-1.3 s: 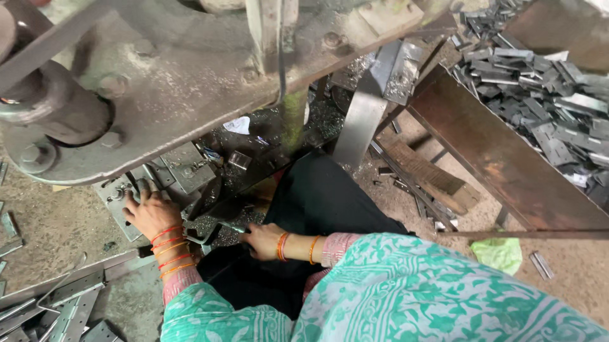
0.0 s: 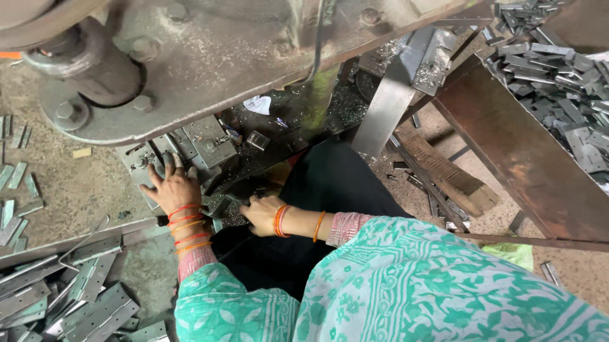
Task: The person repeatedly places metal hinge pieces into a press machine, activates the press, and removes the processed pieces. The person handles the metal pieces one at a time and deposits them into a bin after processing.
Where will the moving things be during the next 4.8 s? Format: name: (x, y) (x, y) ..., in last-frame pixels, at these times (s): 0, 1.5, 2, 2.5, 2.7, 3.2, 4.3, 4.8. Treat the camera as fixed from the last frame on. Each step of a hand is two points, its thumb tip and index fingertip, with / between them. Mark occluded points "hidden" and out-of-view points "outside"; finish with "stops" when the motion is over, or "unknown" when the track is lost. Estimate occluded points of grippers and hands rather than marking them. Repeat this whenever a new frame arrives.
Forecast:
steel butt hinge: (171, 152) (176, 146) (172, 148) (173, 154) (177, 153) (177, 147) (173, 133) (172, 131)
bent metal lever handle: (233, 199) (231, 198) (243, 203) (241, 202) (244, 203) (240, 200) (245, 198) (248, 197)
left hand: (194, 167)/(176, 154) (191, 162)/(171, 148) (183, 158)/(166, 141) (187, 158)/(169, 146) (186, 160)/(171, 151) (192, 158)/(174, 149) (186, 151)/(176, 147) (187, 151)/(175, 145)
right hand: (255, 228)/(250, 211) (258, 228)/(250, 211) (267, 234)/(255, 218) (265, 232)/(256, 217) (272, 235)/(257, 219) (263, 231)/(254, 213) (272, 224)/(262, 208) (277, 226)/(264, 209)

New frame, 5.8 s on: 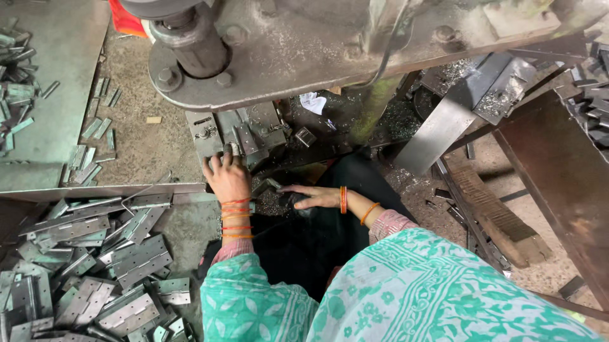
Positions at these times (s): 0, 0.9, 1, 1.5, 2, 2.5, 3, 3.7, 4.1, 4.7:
steel butt hinge: (238, 141) (250, 145) (249, 148) (247, 138) (245, 131) (239, 120) (240, 113) (238, 113) (237, 113) (238, 122)
bent metal lever handle: (272, 183) (272, 183) (272, 183) (269, 183) (287, 192) (287, 192) (277, 181) (277, 182) (283, 186) (288, 194)
left hand: (241, 164)/(236, 153) (228, 152)/(212, 140) (229, 158)/(210, 145) (257, 166)/(243, 142) (253, 158)/(242, 141) (251, 143)/(240, 136) (250, 134)/(240, 126) (249, 136)/(238, 131) (242, 131)/(235, 125) (245, 133)/(232, 123)
right hand: (297, 207)/(280, 192) (281, 151)/(280, 142) (275, 162)/(269, 156) (279, 191)/(272, 172) (307, 223)/(297, 205) (303, 220)/(296, 202) (299, 208)/(294, 190) (298, 207)/(291, 187) (304, 216)/(296, 195) (303, 226)/(294, 206)

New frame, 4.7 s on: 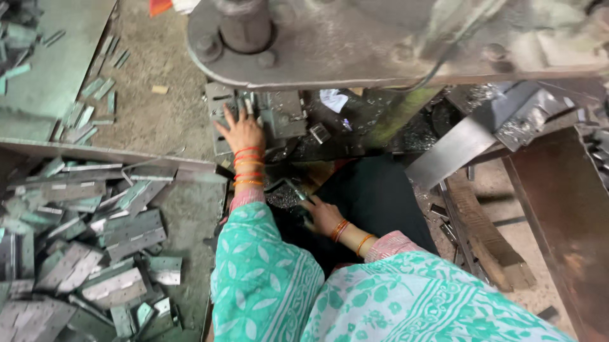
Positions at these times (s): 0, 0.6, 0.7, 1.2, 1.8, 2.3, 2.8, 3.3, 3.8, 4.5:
steel butt hinge: (165, 270) (165, 270) (165, 270) (165, 270) (183, 265) (185, 264) (182, 259) (191, 210) (256, 126) (253, 114)
bent metal lever handle: (294, 188) (284, 174) stops
left hand: (260, 119)/(248, 107) (172, 177)/(157, 164) (159, 211)/(143, 203) (169, 248)/(151, 257) (195, 261)/(183, 259) (174, 261)/(152, 276) (174, 252)/(158, 252) (188, 213)/(170, 201) (273, 152)/(255, 133) (275, 144)/(263, 120)
right hand: (304, 223)/(297, 201) (303, 203)/(288, 186) (304, 203)/(288, 186) (303, 205)/(286, 186) (299, 206)/(283, 187) (298, 204)/(281, 186) (299, 202)/(283, 184) (304, 199)/(287, 181) (311, 193)/(295, 177) (296, 199)/(293, 171)

